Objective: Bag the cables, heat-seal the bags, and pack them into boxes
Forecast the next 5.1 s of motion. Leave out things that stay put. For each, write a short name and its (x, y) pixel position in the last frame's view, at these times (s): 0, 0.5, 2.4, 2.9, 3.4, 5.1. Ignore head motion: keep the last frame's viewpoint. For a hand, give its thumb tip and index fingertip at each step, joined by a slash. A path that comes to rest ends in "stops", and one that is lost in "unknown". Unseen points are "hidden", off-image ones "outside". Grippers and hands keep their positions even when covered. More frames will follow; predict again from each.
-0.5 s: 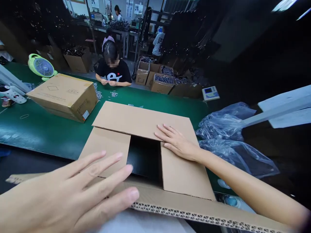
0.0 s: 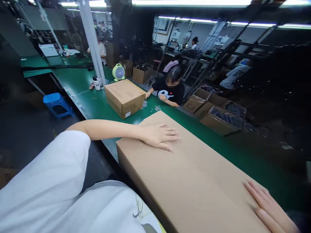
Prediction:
large brown cardboard box: (187, 178) (181, 181) hidden hidden (152, 160) (137, 163)
left hand: (170, 152)/(178, 140) (163, 148)/(172, 137) unknown

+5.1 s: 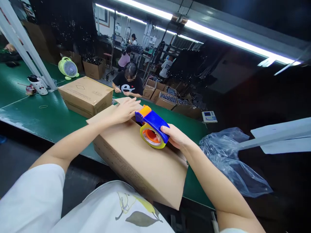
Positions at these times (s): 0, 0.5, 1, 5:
large brown cardboard box: (138, 152) (136, 143) (140, 146) (153, 139)
blue and orange tape dispenser: (153, 127) (158, 121) hidden (209, 182)
left hand: (138, 111)/(141, 111) (135, 122)/(138, 117) (148, 100)/(147, 110) (163, 134)/(159, 123)

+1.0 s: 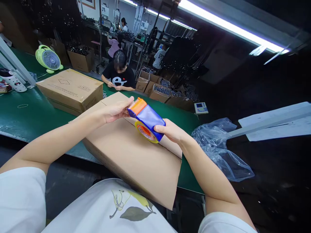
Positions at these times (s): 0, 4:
large brown cardboard box: (131, 148) (146, 138)
left hand: (137, 97)/(138, 107) (156, 131)/(152, 120)

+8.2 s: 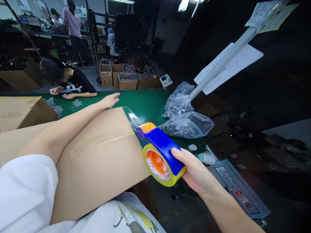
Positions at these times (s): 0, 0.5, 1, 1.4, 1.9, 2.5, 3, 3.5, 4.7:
large brown cardboard box: (90, 159) (100, 155) (103, 154) (103, 154) (101, 155) (107, 155) (109, 149) (109, 149) (74, 145)
blue and orange tape dispenser: (161, 154) (168, 177) (170, 196) (172, 195) (177, 220) (170, 203) (174, 188) (154, 147) (153, 144)
left hand: (125, 100)/(124, 99) (132, 102)/(132, 104) (130, 108)/(132, 100) (132, 108)/(132, 101) (132, 109)/(132, 102) (141, 115)/(139, 105) (152, 181)/(152, 177) (146, 152)/(143, 154) (107, 100)/(107, 100)
right hand: (169, 146)/(161, 158) (180, 185)/(166, 190) (180, 216)/(165, 216) (183, 210)/(166, 210) outside (168, 215)/(169, 222) (164, 187)/(168, 190) (147, 150)/(150, 147) (113, 105)/(108, 103)

